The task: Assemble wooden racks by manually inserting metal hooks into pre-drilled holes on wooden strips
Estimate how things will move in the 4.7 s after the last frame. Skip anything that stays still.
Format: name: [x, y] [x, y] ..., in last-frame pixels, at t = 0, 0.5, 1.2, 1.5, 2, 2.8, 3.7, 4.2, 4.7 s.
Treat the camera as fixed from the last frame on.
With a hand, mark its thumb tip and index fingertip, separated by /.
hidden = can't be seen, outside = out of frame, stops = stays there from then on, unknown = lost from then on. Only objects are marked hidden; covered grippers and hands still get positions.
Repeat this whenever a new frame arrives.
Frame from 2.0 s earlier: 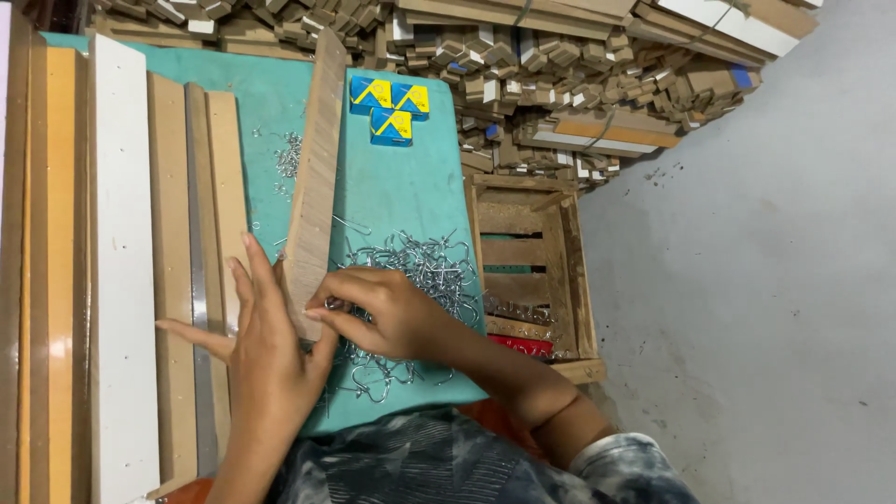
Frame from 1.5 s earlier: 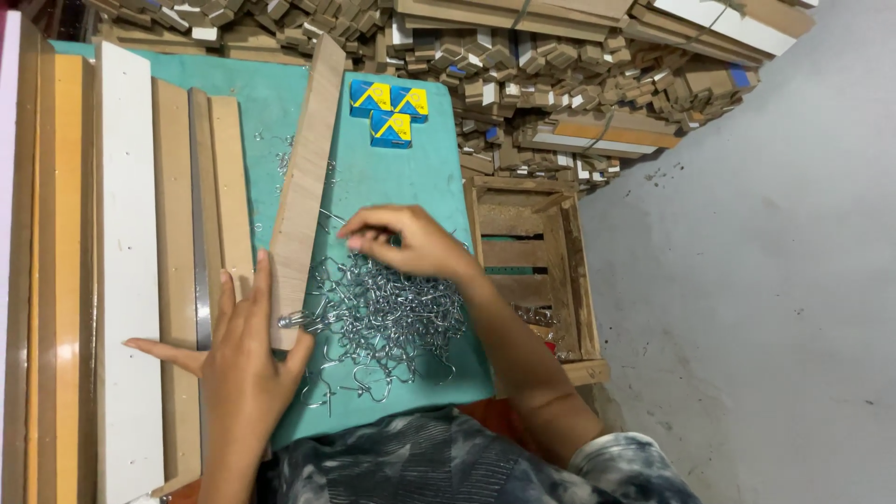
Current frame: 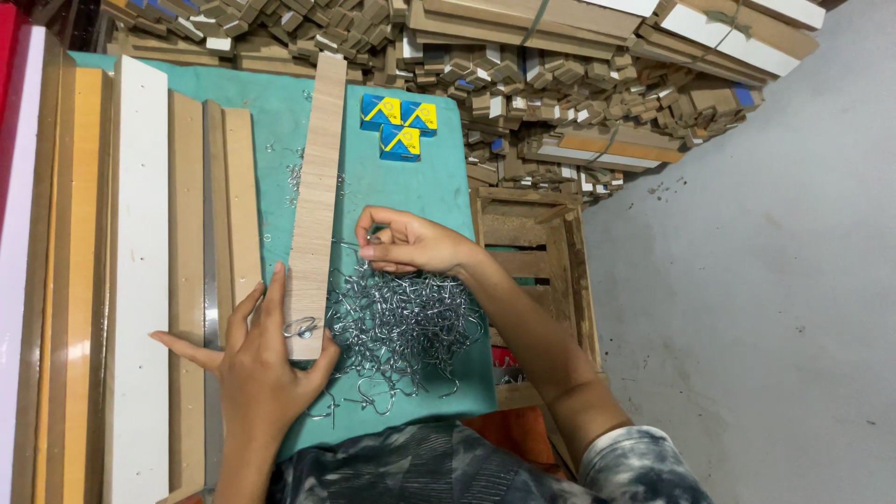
metal hook: [372, 241] [373, 233] [384, 229] [379, 225] [371, 230] [386, 236] [378, 234] [384, 219] [388, 200]
left hand: [326, 330]/[281, 266] [330, 334]/[299, 273] stops
right hand: [364, 255]/[365, 249] [364, 244]/[373, 248] [373, 242]/[374, 240] [374, 233]/[376, 219] [368, 232]/[372, 236] [381, 259]/[371, 234] [382, 234]/[379, 224] [389, 219]/[389, 218] [384, 214]/[387, 181]

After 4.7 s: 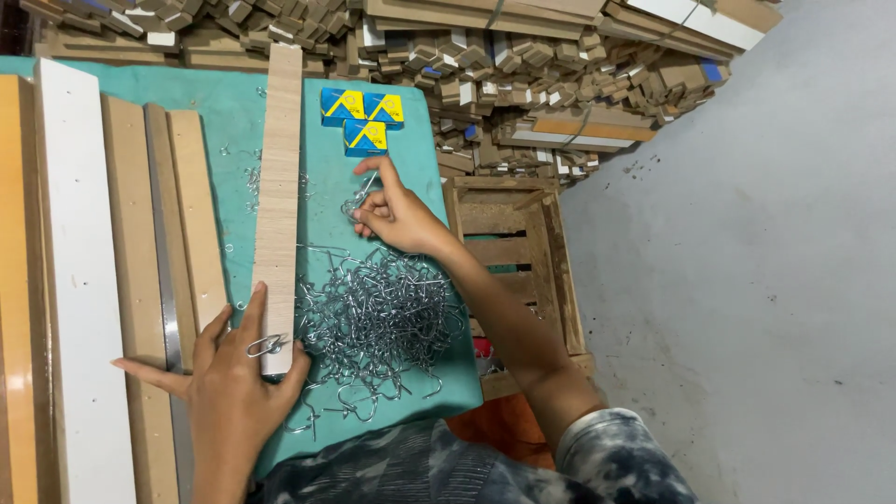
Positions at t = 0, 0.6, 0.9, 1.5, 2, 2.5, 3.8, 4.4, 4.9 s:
metal hook: [269, 346] [264, 346] [262, 347] [270, 346] [274, 345] [276, 348] [283, 338] [290, 369] [286, 372]
metal hook: [358, 200] [357, 204] [354, 211] [309, 219] [298, 256] [299, 254] [290, 256] [294, 291] [292, 290]
metal hook: hidden hidden hidden hidden hidden hidden hidden [331, 243] [312, 202]
left hand: [299, 349]/[263, 289] [296, 350]/[260, 288] [295, 351]/[257, 287] [303, 350]/[264, 286] [306, 351]/[267, 288] [307, 353]/[265, 287] [304, 342]/[270, 278] [305, 383]/[279, 301] [307, 387]/[274, 302]
right hand: [355, 215]/[356, 181] [350, 226]/[349, 218] [350, 226]/[341, 213] [305, 227]/[321, 237] [288, 255]/[294, 262] [288, 252]/[291, 258] [301, 274]/[288, 247] [330, 232]/[304, 220] [299, 212]/[294, 205]

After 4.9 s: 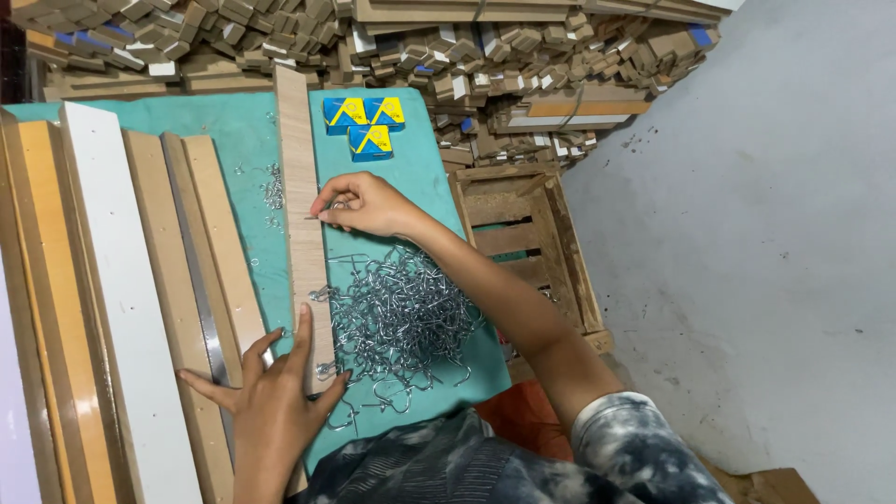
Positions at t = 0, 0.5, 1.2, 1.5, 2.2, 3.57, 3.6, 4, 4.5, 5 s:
metal hook: [326, 371] [326, 371] [325, 370] [326, 372] [302, 370] [309, 381] stops
metal hook: [322, 294] [321, 294] [321, 296] [322, 296] [301, 291] [304, 300] stops
metal hook: [330, 209] [330, 209] [332, 204] [285, 202] [296, 206] [300, 212] stops
metal hook: hidden hidden hidden hidden hidden [318, 137] [318, 137] [304, 136] [310, 136] [291, 143]
right hand: [320, 219]/[314, 213] [318, 218]/[315, 217] [317, 216]/[314, 216] [318, 205]/[305, 218] [336, 251]/[328, 252] [306, 138]/[308, 142] [306, 138]/[309, 142] [303, 133]/[308, 139] [303, 133]/[310, 144] [293, 154]/[289, 139]

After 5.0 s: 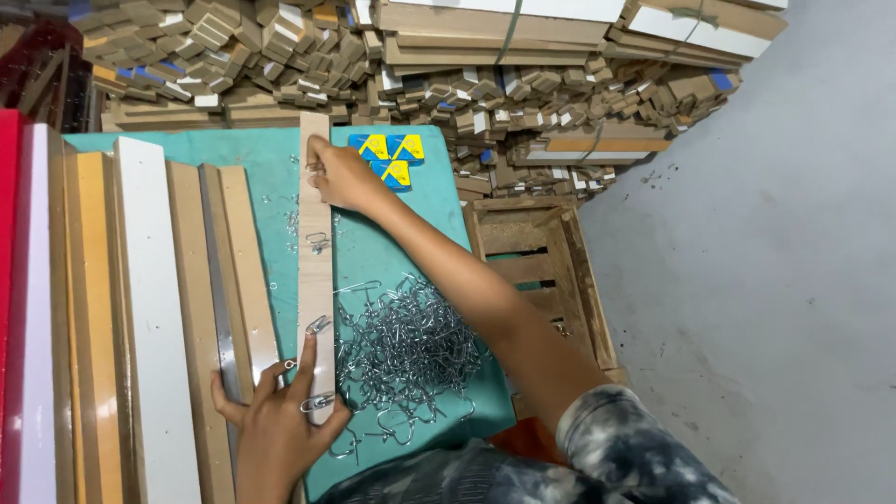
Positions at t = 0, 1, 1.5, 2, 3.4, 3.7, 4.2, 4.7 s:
light wood-grain strip: [315, 266] [316, 257] [316, 256] [315, 256] [316, 259] [315, 259] [308, 275] [305, 289]
metal hook: [318, 402] [322, 399] [324, 399] [325, 401] [325, 402] [321, 405] [296, 434] [292, 452]
metal hook: [318, 325] [322, 322] [324, 323] [324, 324] [324, 323] [321, 326] [306, 344] [304, 359]
metal hook: [318, 242] [325, 241] [324, 238] [323, 240] [324, 239] [322, 243] [310, 253] [310, 267]
metal hook: [315, 171] [325, 171] [325, 170] [323, 170] [323, 171] [320, 172] [312, 182] [313, 194]
metal hook: hidden [354, 307] [371, 226] [379, 219] [350, 257] [348, 137] [337, 131] [335, 142]
left hand: [341, 404]/[313, 334] [341, 404]/[311, 330] [341, 403]/[313, 330] [340, 403]/[312, 330] [344, 404]/[311, 332] [342, 407]/[309, 334] [326, 429]/[296, 352] [322, 452]/[292, 370]
right hand: [316, 181]/[313, 167] [363, 310]/[372, 303] [374, 235]/[368, 204] [379, 204]/[375, 200] [353, 270]/[351, 266] [354, 130]/[341, 133] [329, 129]/[331, 128] [331, 139]/[333, 142]

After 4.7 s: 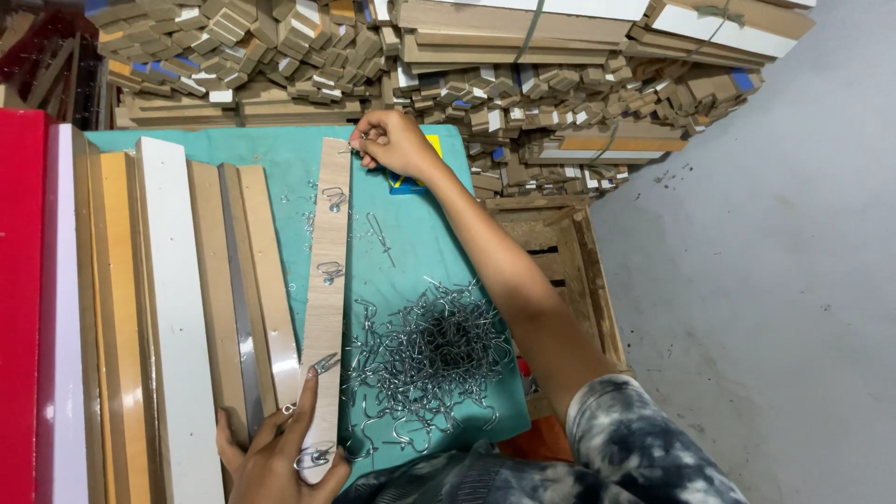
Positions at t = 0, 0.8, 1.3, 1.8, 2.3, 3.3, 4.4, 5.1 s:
light wood-grain strip: [326, 294] [326, 298] [318, 303] [298, 301] [472, 351] [557, 307] [521, 309] [529, 309]
metal hook: [314, 458] [314, 464] [306, 469] [337, 496] outside hidden [490, 307] [497, 307]
metal hook: [325, 364] [323, 369] [319, 371] [282, 428] [444, 430] hidden [519, 308] [528, 308]
metal hook: [330, 272] [329, 277] [333, 282] [326, 299] [519, 353] [565, 310] [549, 307] [555, 307]
metal hook: [335, 199] [335, 204] [344, 216] [364, 205] [582, 301] [589, 306] [574, 308] [579, 306]
metal hook: [356, 146] [334, 139] [352, 174] [395, 145] [627, 271] [610, 302] [594, 307] [600, 304]
left hand: [342, 457]/[314, 376] [343, 463]/[313, 382] [318, 468]/[289, 400] outside/[266, 432] outside/[387, 429] [547, 313]/[550, 293] [485, 303]/[490, 295] [498, 302]/[502, 296]
right hand: [352, 142]/[353, 145] [339, 151]/[345, 152] [361, 212]/[366, 177] [355, 276]/[334, 261] [530, 351]/[528, 322] [597, 306]/[566, 312] [540, 337]/[529, 317] [536, 339]/[526, 317]

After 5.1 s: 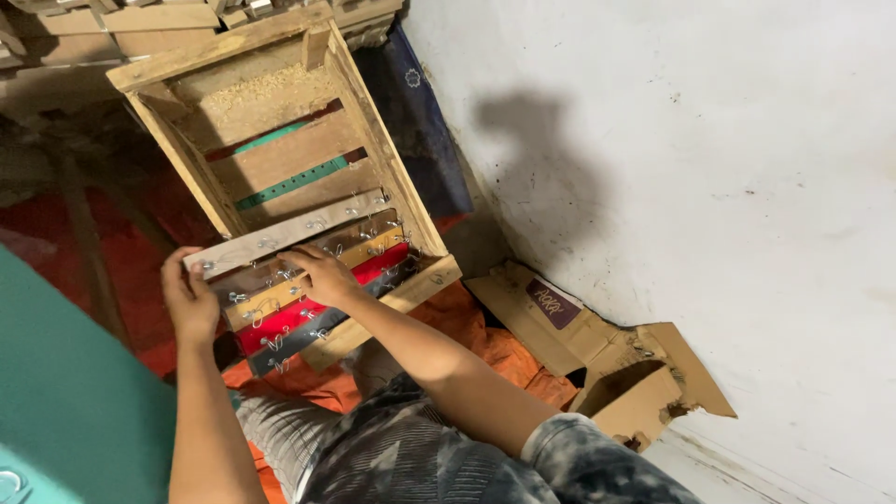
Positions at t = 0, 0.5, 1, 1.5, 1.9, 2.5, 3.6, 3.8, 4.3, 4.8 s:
light wood-grain strip: [286, 235] [295, 238] [299, 237] [291, 248] [288, 260] stops
left hand: [190, 265]/[197, 252] [208, 263]/[210, 249] [219, 283]/[199, 256] [213, 300]/[157, 270] [308, 318]/[298, 276] unknown
right hand: [306, 275]/[277, 253] [306, 284]/[278, 256] [310, 293]/[281, 259] [310, 297]/[296, 263] [317, 265]/[308, 252] outside outside unknown

